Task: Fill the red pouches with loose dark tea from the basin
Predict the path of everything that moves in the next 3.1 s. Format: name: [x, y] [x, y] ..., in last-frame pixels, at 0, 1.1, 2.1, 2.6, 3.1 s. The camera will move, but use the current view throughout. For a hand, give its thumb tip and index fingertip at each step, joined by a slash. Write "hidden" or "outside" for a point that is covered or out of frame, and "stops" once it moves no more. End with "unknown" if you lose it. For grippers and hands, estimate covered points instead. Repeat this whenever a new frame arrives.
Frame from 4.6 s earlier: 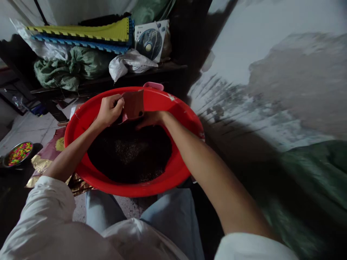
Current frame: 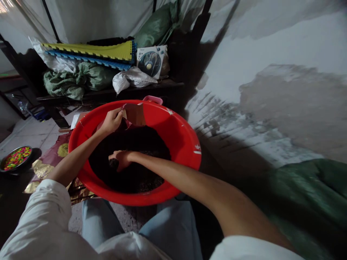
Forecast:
red tea pouch: [132, 117] [133, 122] [123, 111] [134, 124] [134, 123]
loose dark tea: [114, 163] [161, 104] [128, 160] stops
left hand: [124, 111]/[118, 118] [127, 116]/[125, 122] [111, 98]/[107, 110] [128, 118]/[123, 124] [127, 117]/[121, 124]
right hand: [118, 173]/[109, 162] [149, 104]/[153, 97] unknown

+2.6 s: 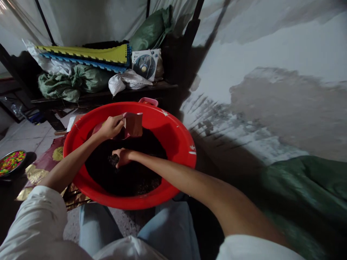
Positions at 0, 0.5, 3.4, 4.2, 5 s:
loose dark tea: [126, 163] [127, 163] [127, 163] [143, 113] [141, 113]

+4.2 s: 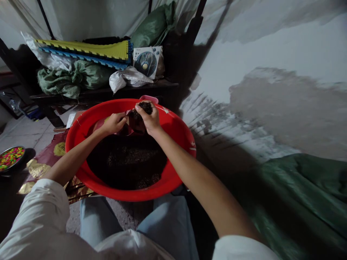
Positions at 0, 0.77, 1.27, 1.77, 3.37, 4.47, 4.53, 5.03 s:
red tea pouch: [130, 125] [129, 125] [129, 122] [112, 107] [130, 122] [125, 116] [128, 120] [130, 125]
loose dark tea: [145, 108] [143, 109] [128, 158] [128, 158] [153, 112] [129, 163] stops
left hand: [125, 118]/[122, 123] [125, 117]/[122, 123] [123, 114]/[119, 121] [98, 90]/[97, 104] [123, 114]/[120, 121] [113, 102]/[109, 112] [119, 107]/[114, 116] [124, 115]/[121, 122]
right hand: [135, 106]/[138, 105] [137, 105]/[139, 104] [154, 95]/[140, 99] [133, 132]/[138, 128] [146, 104]/[147, 107] [111, 147]/[125, 140] [110, 150]/[122, 141] [118, 181]/[110, 161]

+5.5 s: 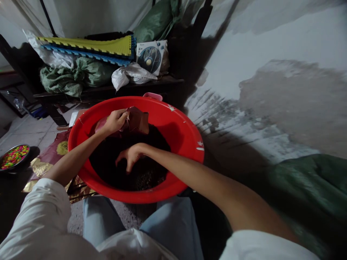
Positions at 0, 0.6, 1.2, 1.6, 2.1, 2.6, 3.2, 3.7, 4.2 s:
red tea pouch: [133, 123] [130, 126] [125, 112] [113, 105] [132, 122] [127, 118] [130, 124] [132, 123] [116, 113]
loose dark tea: [133, 165] [143, 109] [133, 157] [127, 157] [117, 157] [137, 126] [142, 110] [132, 160] [132, 160]
left hand: [126, 113]/[123, 120] [126, 113]/[124, 120] [109, 98]/[106, 109] [90, 92]/[94, 103] [124, 111]/[120, 118] [121, 108]/[119, 116] [126, 112]/[123, 120] [128, 110]/[121, 119] [99, 86]/[103, 96]
right hand: [128, 174]/[117, 168] [132, 113]/[135, 108] unknown

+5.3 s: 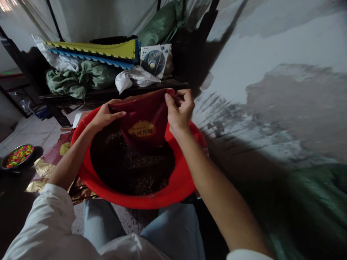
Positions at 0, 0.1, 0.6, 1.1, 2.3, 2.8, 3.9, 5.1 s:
red tea pouch: [143, 123] [144, 121] [137, 125] [138, 125] [138, 137] [138, 137] [139, 133] [136, 132]
left hand: [128, 112]/[125, 103] [128, 111]/[126, 105] [122, 102]/[115, 108] [122, 104]/[117, 104] [132, 115]/[134, 113] [132, 113]/[134, 112] [133, 111]/[133, 111] [134, 111]/[132, 109]
right hand: [167, 94]/[167, 92] [166, 95]/[166, 93] [163, 100]/[163, 102] [162, 100]/[164, 101] [141, 111]/[137, 112] [144, 109]/[140, 112] [147, 103]/[142, 106] [152, 104]/[143, 104]

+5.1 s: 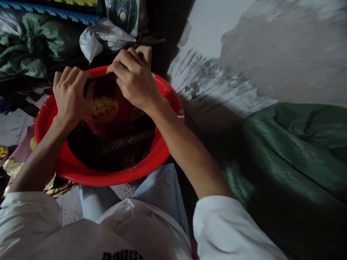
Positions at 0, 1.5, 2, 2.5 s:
red tea pouch: [106, 110] hidden [49, 236] hidden
right hand: [115, 70]/[107, 74] [115, 139]/[114, 139] [117, 141]/[118, 139] [117, 141]/[118, 140]

